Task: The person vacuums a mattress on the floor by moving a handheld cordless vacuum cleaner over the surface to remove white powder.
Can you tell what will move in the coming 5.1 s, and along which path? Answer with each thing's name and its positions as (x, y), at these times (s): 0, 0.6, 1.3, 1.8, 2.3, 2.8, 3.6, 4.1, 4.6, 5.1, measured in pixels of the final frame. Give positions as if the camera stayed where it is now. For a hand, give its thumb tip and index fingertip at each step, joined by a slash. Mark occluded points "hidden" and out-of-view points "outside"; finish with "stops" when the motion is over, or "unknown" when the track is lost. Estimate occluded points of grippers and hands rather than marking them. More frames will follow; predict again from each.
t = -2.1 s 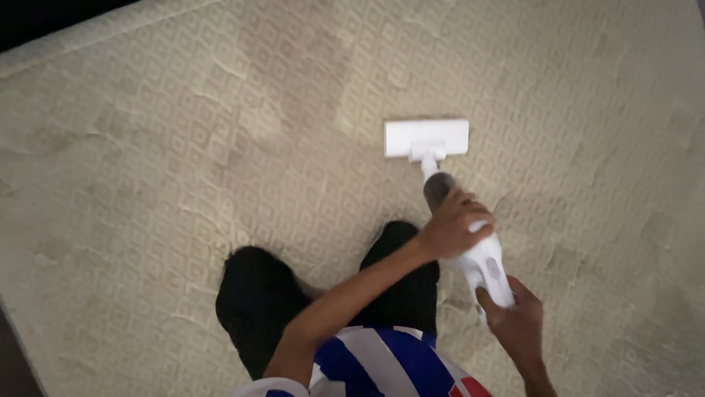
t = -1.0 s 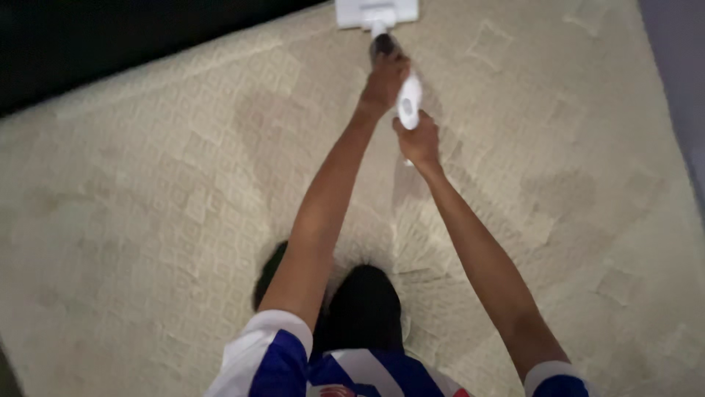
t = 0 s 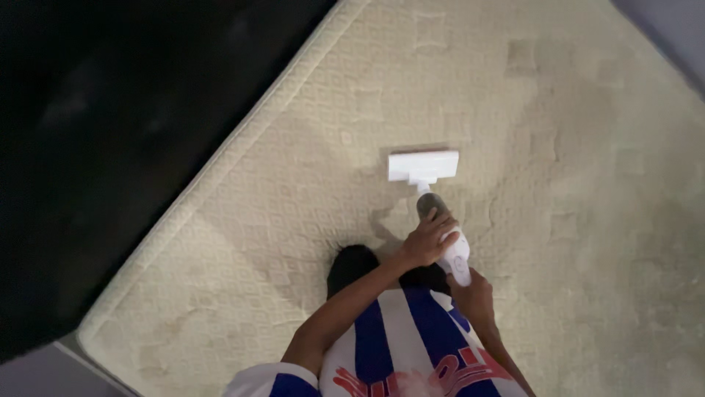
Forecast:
white handheld cordless vacuum cleaner: (437, 215) (431, 165) (402, 38) (472, 101) (526, 163) (496, 111) (467, 13) (549, 99) (567, 138) (545, 61)
left hand: (452, 242)/(457, 231) (440, 187)/(446, 174) (416, 55)/(411, 42) (496, 136)/(496, 123) (554, 194)/(553, 180) (514, 144)/(515, 131) (482, 46)/(479, 27) (577, 143)/(573, 118) (608, 180)/(602, 154) (567, 100)/(567, 85)
right hand: (449, 274)/(457, 270) (444, 215)/(453, 205) (420, 84)/(429, 82) (499, 152)/(503, 147) (559, 217)/(562, 212) (525, 162)/(527, 159) (476, 48)/(482, 55) (561, 148)/(561, 147) (587, 190)/(589, 187) (566, 109)/(568, 112)

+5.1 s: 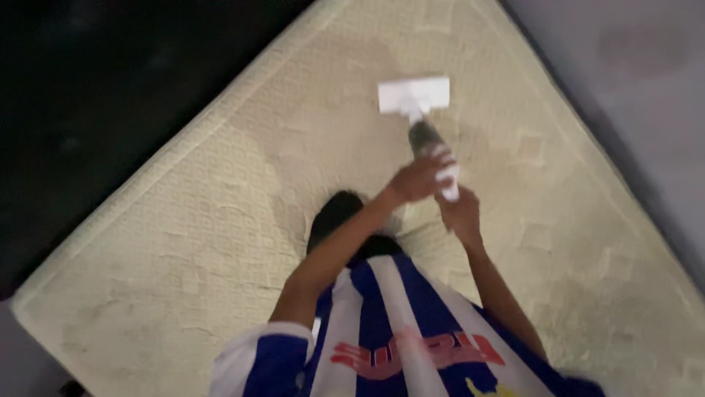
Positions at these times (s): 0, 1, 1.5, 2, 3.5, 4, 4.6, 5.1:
white handheld cordless vacuum cleaner: (427, 143) (405, 40) (397, 166) (396, 164) (420, 160) (416, 209) (468, 97) (468, 106)
left hand: (445, 182)/(450, 168) (416, 81)/(424, 61) (405, 212)/(413, 200) (401, 209)/(412, 191) (414, 199)/(426, 184) (413, 248)/(427, 235) (462, 134)/(466, 128) (459, 142)/(465, 137)
right hand: (433, 194)/(439, 196) (401, 93)/(408, 102) (390, 219)/(398, 221) (386, 215)/(397, 217) (398, 212)/(408, 210) (402, 235)/(410, 238) (444, 138)/(444, 147) (438, 151)/(443, 157)

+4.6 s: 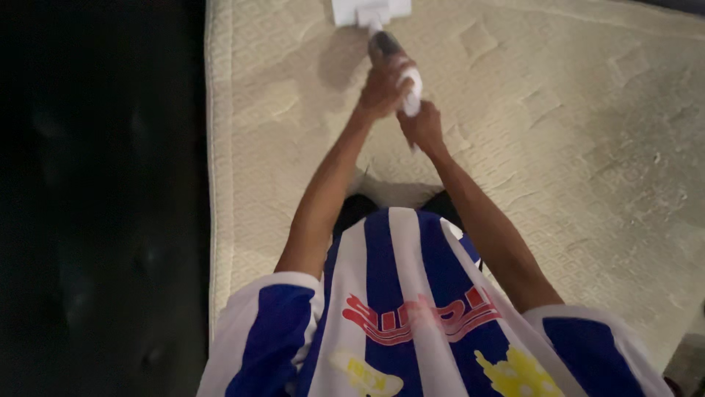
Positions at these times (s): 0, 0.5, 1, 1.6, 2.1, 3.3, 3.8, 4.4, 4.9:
white handheld cordless vacuum cleaner: (390, 57) (396, 63) (439, 183) (445, 192) (448, 174) (495, 105) (526, 213) (537, 124) (551, 64)
left hand: (410, 88)/(409, 80) (413, 96)/(415, 87) (462, 213)/(461, 195) (462, 220)/(462, 206) (467, 202)/(465, 188) (487, 131)/(498, 121) (527, 245)/(528, 224) (527, 152)/(533, 137) (543, 89)/(546, 71)
right hand: (401, 111)/(407, 116) (405, 123)/(412, 122) (448, 221)/(453, 219) (453, 246)/(459, 244) (449, 232)/(456, 228) (492, 170)/(497, 159) (529, 271)/(531, 269) (523, 175)/(527, 179) (521, 107)/(524, 116)

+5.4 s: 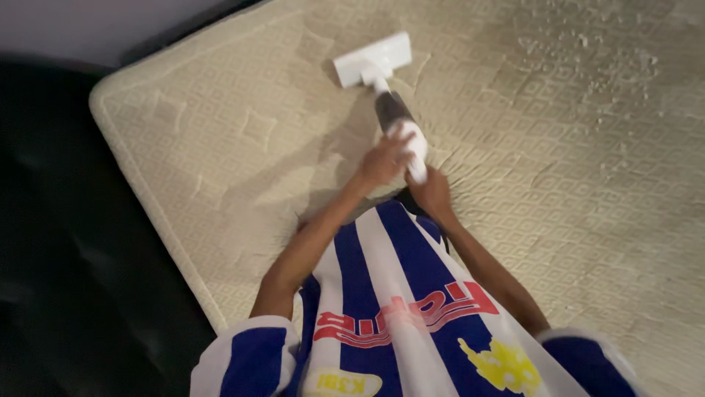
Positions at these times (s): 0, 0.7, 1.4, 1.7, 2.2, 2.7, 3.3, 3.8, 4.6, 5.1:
white handheld cordless vacuum cleaner: (397, 118) (434, 166) (432, 24) outside (481, 100) (514, 157) (512, 125) (501, 40) (494, 57) (503, 154)
left hand: (408, 158)/(412, 146) (450, 205)/(456, 183) (442, 57)/(443, 35) (435, 20)/(433, 0) (499, 137)/(497, 113) (537, 193)/(530, 169) (537, 159)/(529, 137) (512, 84)/(515, 73) (508, 103)/(513, 82) (517, 202)/(528, 180)
right hand: (406, 171)/(416, 171) (442, 222)/(451, 223) (435, 79)/(447, 85) (427, 45)/(441, 52) (487, 157)/(493, 161) (522, 212)/(527, 214) (524, 178)/(532, 177) (506, 100)/(513, 103) (499, 114)/(507, 125) (506, 216)/(512, 216)

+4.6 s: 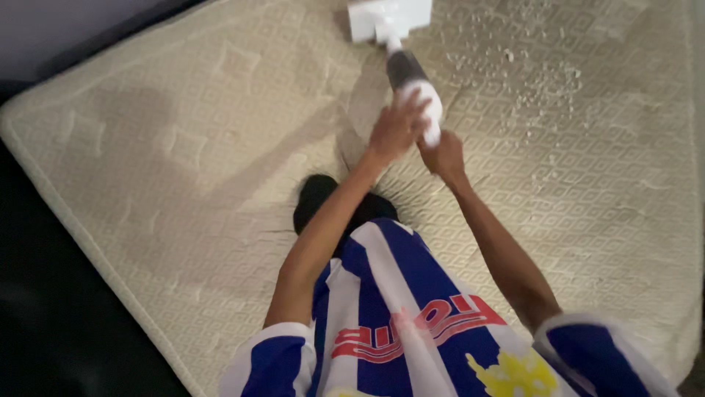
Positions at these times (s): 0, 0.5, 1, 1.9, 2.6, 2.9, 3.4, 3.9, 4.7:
white handheld cordless vacuum cleaner: (410, 79) (424, 176) (415, 102) (437, 1) (434, 161) (436, 139) outside (461, 19) (511, 172)
left hand: (425, 125)/(429, 105) (433, 227)/(444, 204) (418, 146)/(431, 123) (439, 49)/(449, 22) (447, 171)/(416, 148) (447, 146)/(410, 134) outside (457, 18)/(442, 26) (508, 172)/(474, 171)
right hand: (419, 136)/(428, 146) (429, 237)/(436, 236) (411, 161)/(419, 170) (423, 63)/(429, 76) (428, 232)/(439, 222) (433, 200)/(443, 195) (430, 58)/(446, 60) (446, 81)/(459, 84) (522, 224)/(532, 223)

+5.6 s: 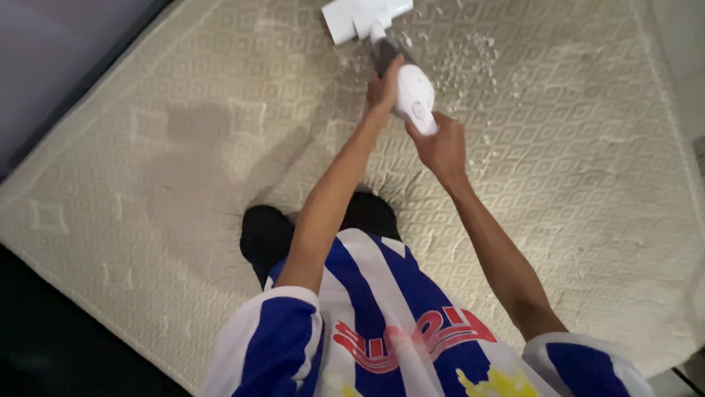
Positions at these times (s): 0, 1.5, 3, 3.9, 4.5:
white handheld cordless vacuum cleaner: (395, 65) (424, 151) outside (419, 90) outside
left hand: (398, 58)/(381, 65) (431, 166)/(409, 161) outside (421, 101)/(398, 95) outside
right hand: (407, 122)/(423, 117) (429, 211)/(441, 208) (386, 8)/(399, 33) (413, 136)/(425, 146) outside

